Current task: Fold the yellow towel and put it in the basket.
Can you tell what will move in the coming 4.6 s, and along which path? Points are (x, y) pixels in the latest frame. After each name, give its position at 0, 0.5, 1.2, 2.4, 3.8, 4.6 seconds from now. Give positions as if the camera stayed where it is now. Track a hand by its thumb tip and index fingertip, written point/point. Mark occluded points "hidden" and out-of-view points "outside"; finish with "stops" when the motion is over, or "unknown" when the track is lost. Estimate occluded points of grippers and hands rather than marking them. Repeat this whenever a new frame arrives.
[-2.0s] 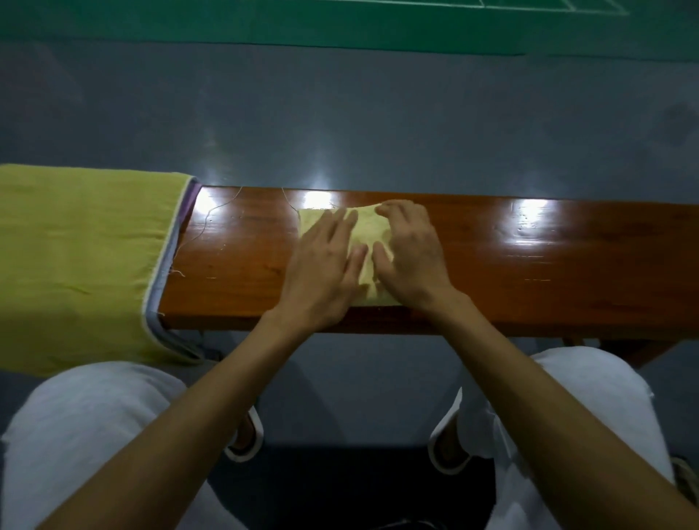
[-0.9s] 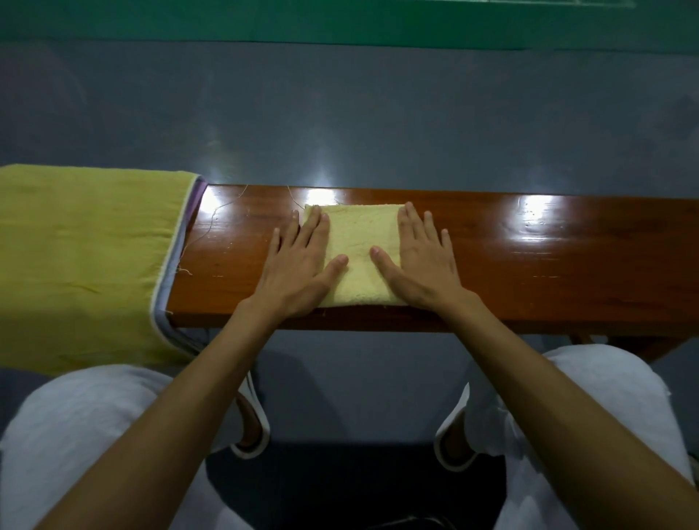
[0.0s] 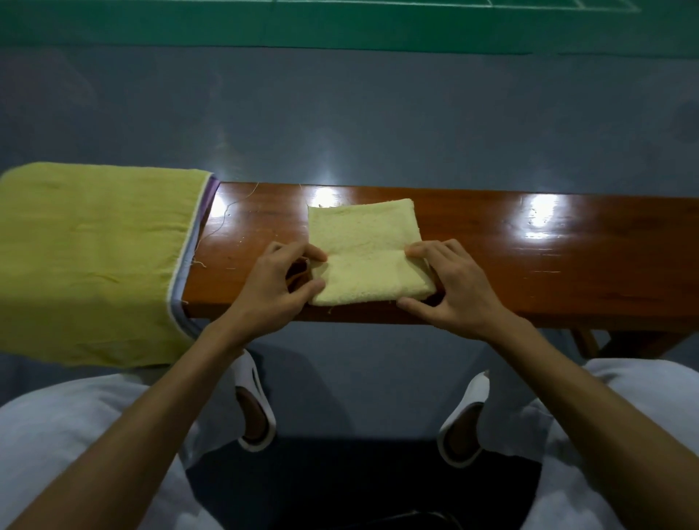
pale yellow towel: (366, 252) (369, 265) (370, 250) (367, 234) (398, 252) (551, 287)
left hand: (322, 282)/(323, 259) (326, 316)/(322, 265) (324, 232)/(304, 226) (366, 266)/(364, 222) (361, 252)/(362, 235) (491, 274)/(501, 257)
right hand: (397, 300)/(409, 254) (405, 321)/(412, 264) (418, 231)/(407, 233) (369, 258)/(370, 222) (432, 258)/(428, 227) (597, 291)/(593, 262)

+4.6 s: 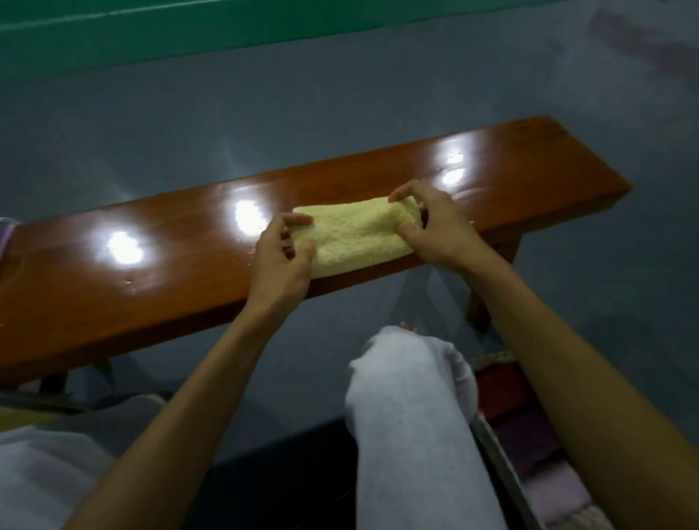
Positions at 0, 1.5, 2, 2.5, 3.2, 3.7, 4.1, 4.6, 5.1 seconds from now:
pale yellow towel: (353, 235) (574, 443) (579, 495) (565, 495) (560, 486) (564, 499) (564, 499) (564, 499) hidden
left hand: (309, 239)/(311, 221) (543, 448)/(545, 429) (565, 513)/(559, 498) outside/(538, 505) outside/(563, 511) (525, 432)/(518, 406) (483, 346)/(483, 327) (401, 258)/(411, 234) (171, 239)/(179, 209)
right hand: (401, 226)/(389, 201) (595, 453)/(585, 425) (598, 501)/(581, 465) (592, 496)/(577, 458) (567, 498)/(566, 464) (551, 445)/(558, 430) (506, 362)/(513, 341) (420, 267)/(432, 248) (222, 238)/(230, 202)

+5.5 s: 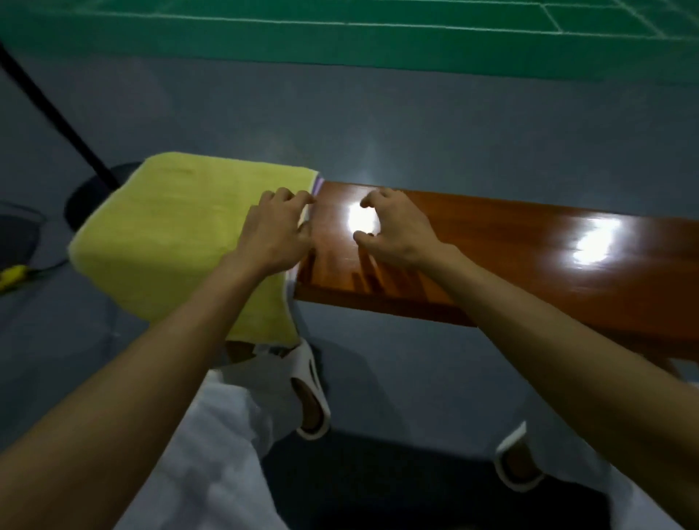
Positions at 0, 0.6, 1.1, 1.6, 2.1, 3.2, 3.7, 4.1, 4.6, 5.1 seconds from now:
bright yellow towel with white trim: (197, 235) (218, 241) (217, 240) (308, 246) (478, 269) (484, 267) stops
left hand: (307, 221)/(309, 197) (148, 213)/(127, 208) (141, 196)/(140, 203) (297, 154)/(288, 156) (423, 225)/(421, 226) (457, 260)/(419, 218) (410, 240)/(386, 226) (401, 237)/(387, 236) (396, 235)/(380, 213) (391, 240)/(391, 220)
right hand: (353, 233)/(362, 206) (271, 211)/(282, 206) (280, 207)/(290, 211) (412, 185)/(426, 189) (566, 235)/(576, 236) (544, 259)/(557, 225) (557, 256)/(579, 226) (579, 252)/(592, 254) (588, 252)/(600, 238) (582, 262)/(583, 239)

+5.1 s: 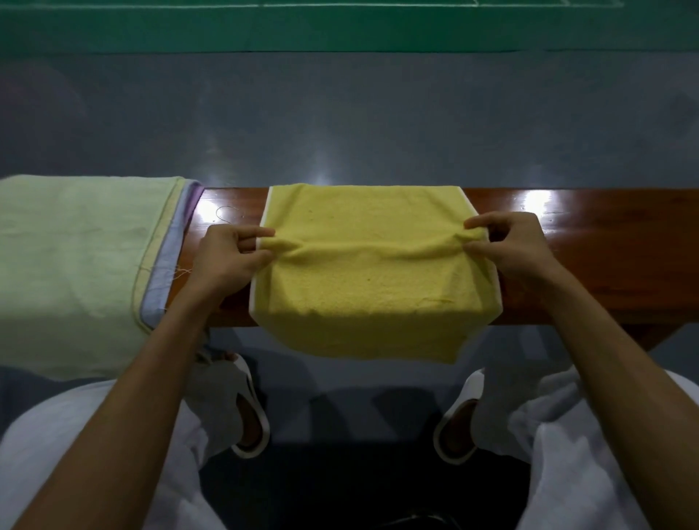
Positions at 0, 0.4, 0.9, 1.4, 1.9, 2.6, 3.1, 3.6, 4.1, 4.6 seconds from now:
bright yellow towel with white trim: (374, 262) (374, 261) (378, 258) (375, 154) (376, 199) (371, 255) stops
left hand: (271, 250)/(271, 227) (262, 235)/(260, 225) (258, 216)/(267, 220) (238, 116)/(251, 108) (256, 210)/(259, 206) (252, 310)/(255, 313) (309, 234)/(309, 237) (363, 252)/(341, 216) (332, 249)/(298, 214) (296, 243)/(287, 227)
right hand: (465, 247)/(465, 222) (475, 233)/(479, 214) (497, 206)/(487, 210) (527, 109)/(521, 103) (500, 204)/(495, 202) (494, 307)/(492, 310) (442, 249)/(448, 260) (370, 253)/(371, 222) (420, 240)/(444, 208) (430, 239)/(448, 222)

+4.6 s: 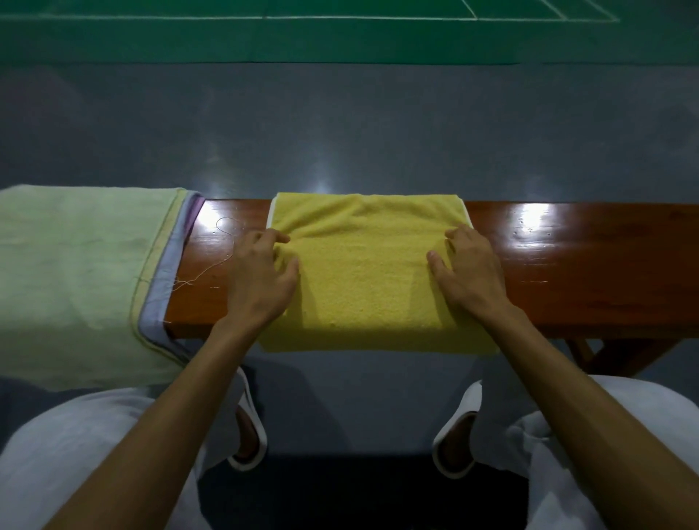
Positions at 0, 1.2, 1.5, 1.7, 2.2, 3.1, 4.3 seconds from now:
left hand: (297, 255)/(287, 239) (272, 253)/(278, 227) (275, 257)/(277, 233) (266, 246)/(268, 231) (256, 221)/(248, 219) (271, 293)/(250, 291) (313, 255)/(291, 220)
right hand: (430, 252)/(448, 235) (465, 257)/(465, 221) (470, 248)/(472, 224) (477, 241)/(480, 219) (493, 224)/(496, 210) (481, 298)/(493, 290) (419, 253)/(437, 222)

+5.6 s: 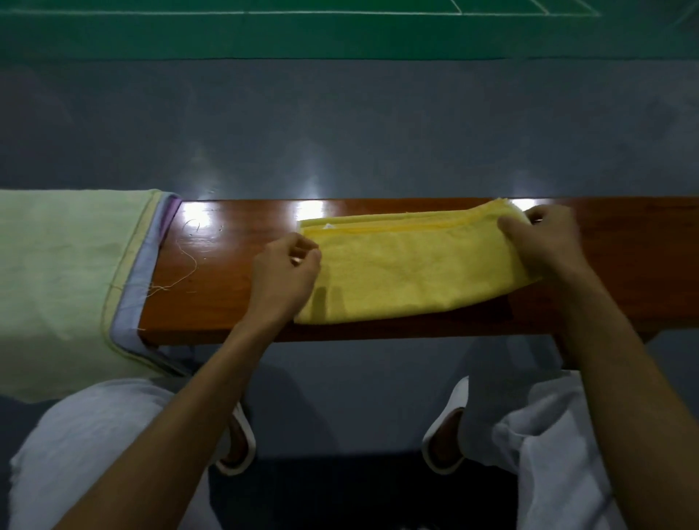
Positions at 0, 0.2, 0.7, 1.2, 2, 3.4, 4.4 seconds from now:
bright yellow towel with white trim: (413, 266) (395, 263) (356, 264) (353, 266) (349, 266) (350, 272) (354, 260)
left hand: (316, 252)/(319, 252) (289, 259)/(300, 260) (314, 244)/(311, 259) (299, 258)/(297, 260) (346, 256)/(331, 223) (320, 315)/(303, 277) (305, 249)/(305, 249)
right hand: (501, 219)/(511, 223) (474, 205)/(484, 196) (372, 215)/(378, 204) (391, 235)/(399, 247) (350, 259)/(362, 220) (382, 332)/(387, 264) (399, 237)/(392, 251)

